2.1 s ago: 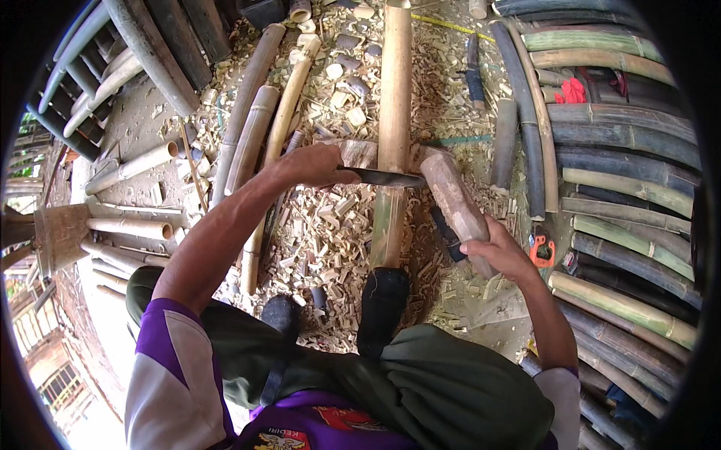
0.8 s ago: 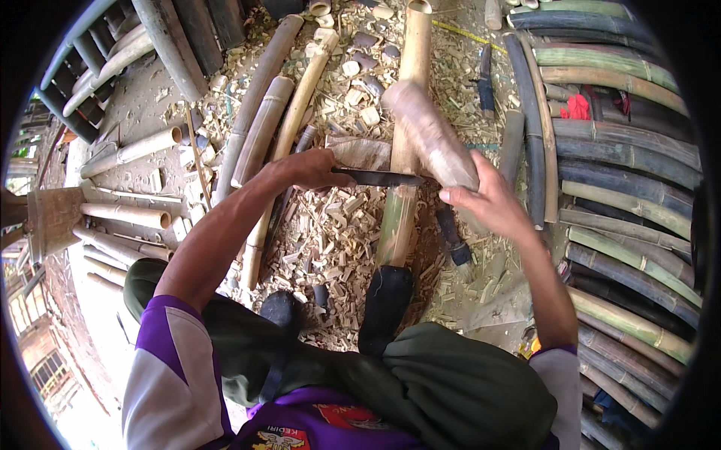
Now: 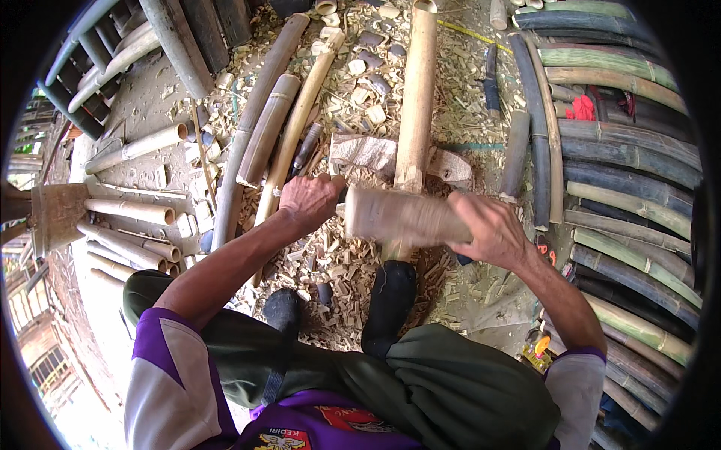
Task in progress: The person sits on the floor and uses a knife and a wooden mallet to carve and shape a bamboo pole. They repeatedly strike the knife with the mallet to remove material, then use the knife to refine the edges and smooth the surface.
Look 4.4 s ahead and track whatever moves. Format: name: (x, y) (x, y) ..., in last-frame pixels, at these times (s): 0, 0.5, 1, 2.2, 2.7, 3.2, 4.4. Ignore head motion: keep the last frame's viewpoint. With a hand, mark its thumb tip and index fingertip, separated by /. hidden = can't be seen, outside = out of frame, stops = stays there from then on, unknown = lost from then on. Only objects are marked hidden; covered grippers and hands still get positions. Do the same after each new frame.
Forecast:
long straight knife: (341, 195) (359, 190) (369, 196) (360, 96) stops
wooden mallet: (415, 218) (423, 213) (393, 276) (490, 210) stops
curved knife with wrapped wooden handle: (463, 258) (463, 258) (463, 258) (463, 258) (456, 251) (444, 244) (440, 244)
left hand: (333, 194)/(330, 189) (332, 186)/(327, 188) (348, 189)/(342, 188) (416, 193)/(387, 126) (417, 218)/(400, 206) (424, 210)/(413, 200) (418, 207)/(415, 202)
right hand: (453, 233)/(457, 206) (465, 204)/(460, 188) (437, 273)/(434, 246) (463, 245)/(479, 229) (455, 240)/(444, 237) (440, 232)/(431, 231) (435, 230)/(429, 233)

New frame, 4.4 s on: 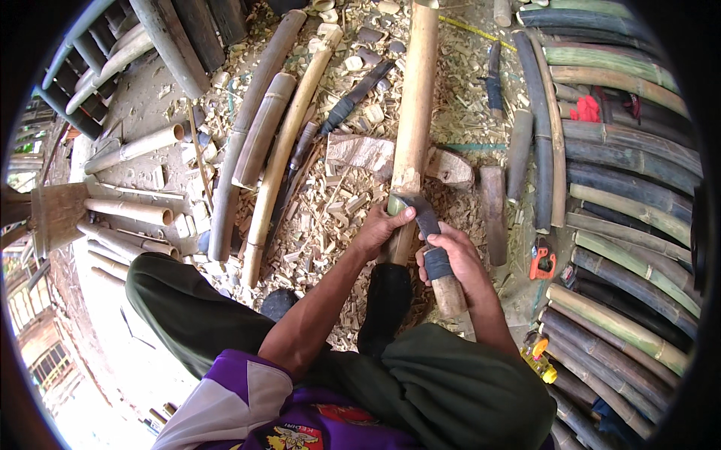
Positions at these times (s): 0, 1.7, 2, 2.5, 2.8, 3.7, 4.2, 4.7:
long straight knife: (357, 94) (357, 94) (357, 94) (357, 94) (357, 94) (368, 100) (381, 155) (377, 155)
wooden mallet: (493, 215) (493, 215) (493, 215) (493, 215) (493, 215) (505, 224) (495, 211) (501, 172)
curved knife with wrapped wooden handle: (435, 252) (446, 257) (439, 257) (462, 241) (444, 221) (447, 239) stops
left hand: (414, 210)/(412, 204) (418, 210)/(407, 203) (424, 211)/(403, 199) (419, 224)/(395, 211) (415, 222)/(403, 210) (355, 112)/(341, 118) (373, 156)/(337, 160) (372, 158)/(335, 159)
right hand: (432, 235)/(425, 238) (435, 239)/(429, 239) (435, 238)/(431, 238) (449, 245)/(463, 229) (436, 240)/(456, 220) (499, 235)/(505, 222) (490, 241)/(498, 207) (484, 210)/(509, 173)

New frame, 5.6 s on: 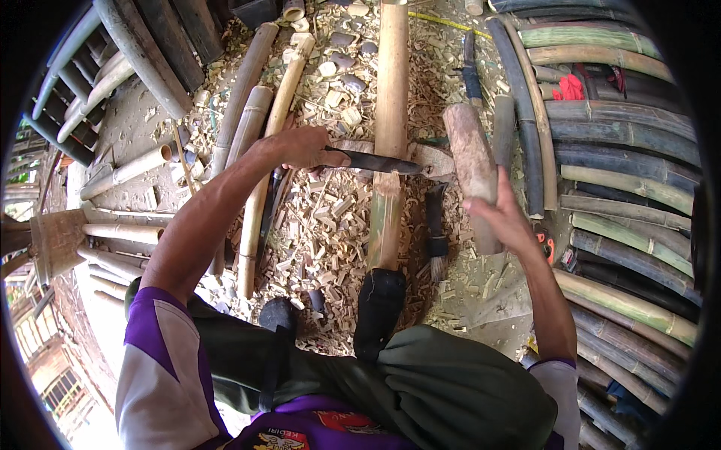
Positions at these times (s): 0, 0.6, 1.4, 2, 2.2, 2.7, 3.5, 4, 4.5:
wooden mallet: (475, 173) (488, 185) (470, 173) (472, 191) (472, 187) (471, 188) (471, 190) (462, 185) (468, 187)
right hand: (465, 214)/(488, 169) (484, 210)/(490, 171) (471, 207)/(491, 162) (476, 217)/(481, 171) (476, 215)/(484, 174) (474, 224)/(484, 178) (470, 216)/(475, 179) (468, 212)/(482, 166) (474, 214)/(485, 174)

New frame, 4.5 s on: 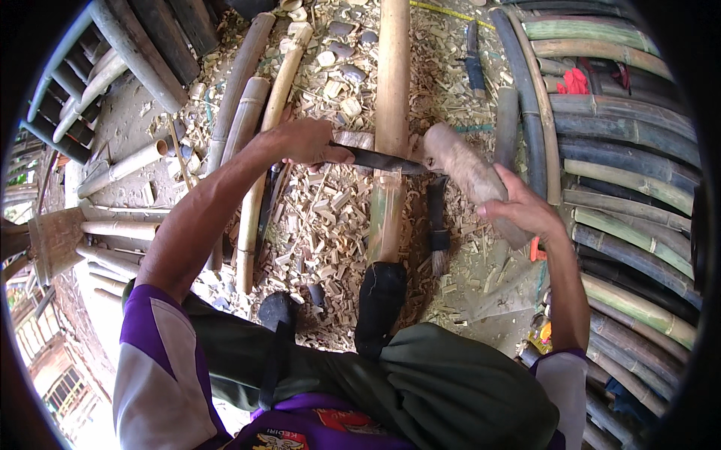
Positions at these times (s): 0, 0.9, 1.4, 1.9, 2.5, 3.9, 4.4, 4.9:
long straight knife: (363, 157) (359, 161) (357, 161) (359, 162) (356, 164) (325, 91) (337, 82) (337, 82)
wooden mallet: (475, 182) (450, 191) (385, 146) (358, 147) (359, 139) (472, 196) (480, 225) (484, 233)
left hand: (356, 162)/(314, 166) (343, 163)/(322, 166) (340, 169)/(327, 164) (341, 169)/(331, 168) (344, 170)/(333, 175) (333, 104)/(315, 101) (362, 130)/(354, 133) (369, 171)/(374, 186)
right hand: (480, 211)/(492, 168) (479, 221)/(486, 177) (454, 196)/(467, 137) (432, 182)/(436, 126) (426, 175)/(426, 125) (471, 219)/(490, 198) (465, 244)/(492, 228) (446, 244)/(460, 217)

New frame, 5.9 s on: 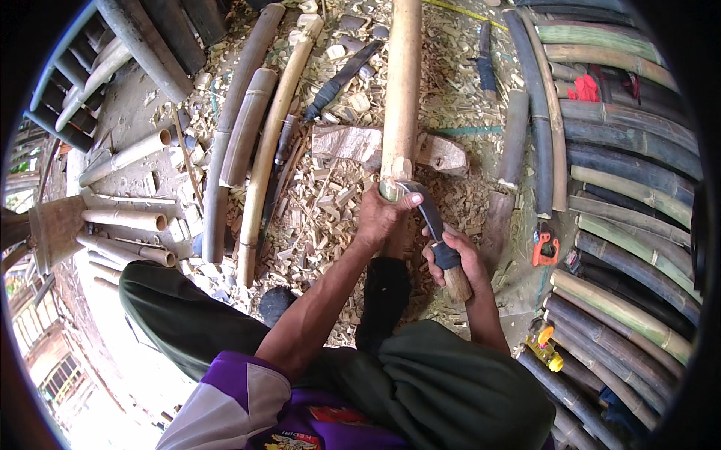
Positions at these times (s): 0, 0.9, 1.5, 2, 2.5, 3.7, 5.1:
curved knife with wrapped wooden handle: (442, 244) (440, 242) (419, 247) (421, 244) (430, 247) (451, 156) (434, 142)
left hand: (420, 197)/(402, 186) (412, 195)/(401, 186) (407, 193)/(404, 189) (409, 193)/(404, 188) (414, 195)/(396, 185) (405, 153)/(375, 165) (389, 155)/(376, 169)
right hand: (447, 235)/(428, 233) (441, 230)/(428, 232) (419, 237)/(412, 236) (422, 237)/(417, 236) (432, 236)/(419, 234) (468, 156)/(442, 148) (439, 141)/(426, 141)

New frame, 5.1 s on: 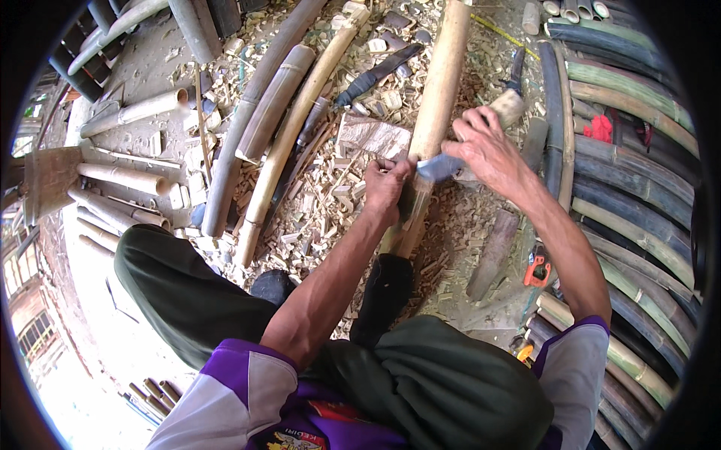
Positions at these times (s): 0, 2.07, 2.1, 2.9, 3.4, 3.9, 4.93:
curved knife with wrapped wooden handle: (460, 151) (477, 212) (477, 212) (476, 221) stops
notched pale bamboo pole: (428, 137) (425, 137) (424, 137) (442, 129) (433, 118) (431, 127) (440, 109)
left hand: (413, 155)/(396, 166) (420, 184)/(396, 169) (413, 178)/(395, 170) (385, 207)/(383, 204) (428, 182)/(403, 174) (426, 174)/(410, 174) (411, 228)/(401, 222)
right hand: (465, 151)/(453, 149) (470, 224)/(485, 215) (467, 229)/(481, 220) (374, 352)/(381, 347) (366, 365)/(374, 361) (462, 261)/(476, 254) (382, 341)/(399, 336)

